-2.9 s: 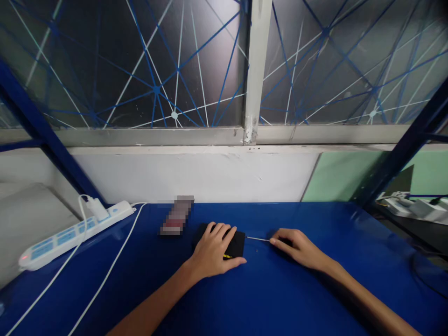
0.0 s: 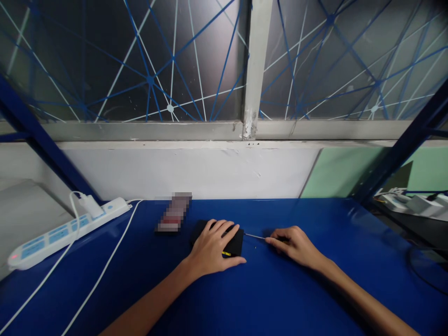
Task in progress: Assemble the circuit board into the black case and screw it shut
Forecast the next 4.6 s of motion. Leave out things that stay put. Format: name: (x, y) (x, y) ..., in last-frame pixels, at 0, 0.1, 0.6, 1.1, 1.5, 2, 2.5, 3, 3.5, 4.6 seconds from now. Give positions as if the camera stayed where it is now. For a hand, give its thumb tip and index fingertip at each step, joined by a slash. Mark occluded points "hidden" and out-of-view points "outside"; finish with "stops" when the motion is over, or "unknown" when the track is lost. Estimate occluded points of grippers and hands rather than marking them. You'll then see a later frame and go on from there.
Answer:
black and yellow screwdriver: (270, 240) (271, 240) (285, 238) (282, 244) (281, 245) (280, 243) (274, 249) (273, 245) (272, 246) (273, 251)
left hand: (245, 263)/(242, 227) (245, 262)/(242, 227) (244, 256)/(241, 225) (248, 257)/(251, 248) (249, 256)/(253, 250) (249, 256)/(253, 248) (247, 251)/(250, 252) (241, 244)/(249, 241) (242, 244)/(249, 242) (249, 262)/(248, 237)
right hand: (268, 239)/(276, 251) (268, 237)/(276, 250) (281, 234)/(302, 247) (278, 241)/(299, 253) (277, 241)/(297, 253) (276, 241)/(294, 252) (271, 247)/(289, 258) (271, 241)/(290, 254) (271, 244)/(288, 256) (271, 248)/(286, 261)

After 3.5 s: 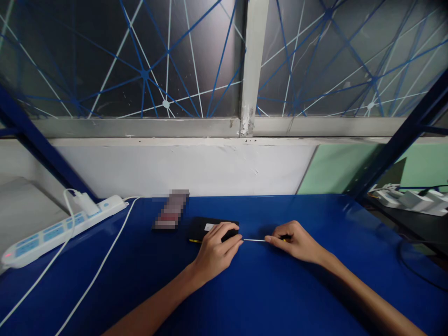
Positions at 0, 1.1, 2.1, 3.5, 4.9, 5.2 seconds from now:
left hand: (239, 240)/(245, 238) (245, 257)/(245, 233) (240, 249)/(238, 225) unknown
right hand: (267, 239)/(284, 251) (267, 243)/(282, 256) (264, 256)/(271, 248) (266, 256)/(270, 247) (267, 253)/(271, 246) (264, 247)/(277, 253)

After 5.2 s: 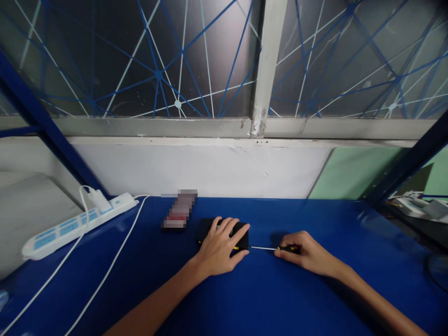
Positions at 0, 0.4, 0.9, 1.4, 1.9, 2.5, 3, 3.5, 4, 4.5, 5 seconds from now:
black and yellow screwdriver: (276, 249) (276, 249) (275, 246) (275, 247) (275, 248) (276, 249) (276, 249) (276, 249) (276, 249) (277, 253) (280, 240)
right hand: (276, 253)/(289, 259) (278, 259)/(280, 249) (276, 250)/(279, 249) (278, 253)/(283, 249) (276, 256)/(280, 250) (276, 248)/(288, 264) (277, 253)/(282, 252) (278, 255)/(279, 248) (277, 251)/(278, 258) (273, 247)/(285, 268) (278, 236)/(292, 253)

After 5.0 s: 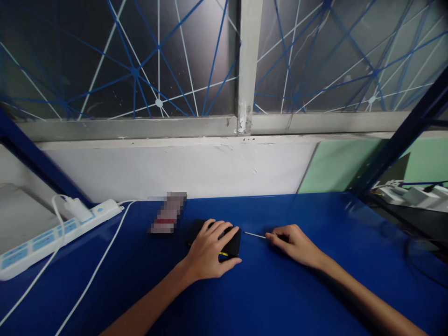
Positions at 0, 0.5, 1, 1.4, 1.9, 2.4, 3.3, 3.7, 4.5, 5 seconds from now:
right hand: (267, 234)/(281, 250) (267, 236)/(281, 250) (266, 238)/(274, 249) (269, 231)/(276, 247) (266, 237)/(275, 247) (266, 238)/(278, 254) (267, 238)/(273, 246) (266, 242)/(274, 247) (268, 242)/(269, 241) (268, 243)/(274, 242)

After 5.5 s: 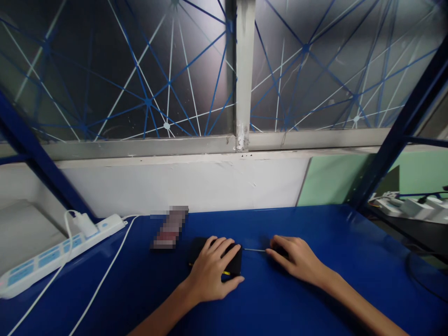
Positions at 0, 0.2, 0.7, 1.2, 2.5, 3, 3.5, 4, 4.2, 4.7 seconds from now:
right hand: (269, 250)/(274, 254) (268, 254)/(276, 259) (268, 257)/(273, 254) (269, 261)/(277, 259) (272, 258)/(270, 252) (273, 260)/(276, 258) (272, 255)/(272, 254) (273, 258)/(275, 256) (270, 255)/(273, 255) (273, 252)/(277, 257)

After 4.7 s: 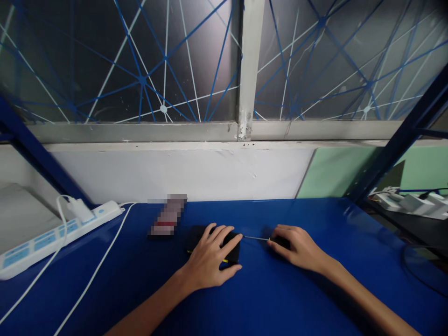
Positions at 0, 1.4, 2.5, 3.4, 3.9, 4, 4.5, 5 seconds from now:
black and yellow screwdriver: (269, 240) (268, 257) (266, 254) (266, 254) (264, 256) stops
left hand: (238, 265)/(244, 238) (239, 259)/(239, 233) stops
right hand: (271, 242)/(274, 247) (272, 259)/(281, 266) (270, 255)/(280, 263) (269, 254)/(279, 262) (264, 258)/(276, 263) (265, 255)/(279, 265) (264, 258)/(276, 265) (270, 254)/(279, 267)

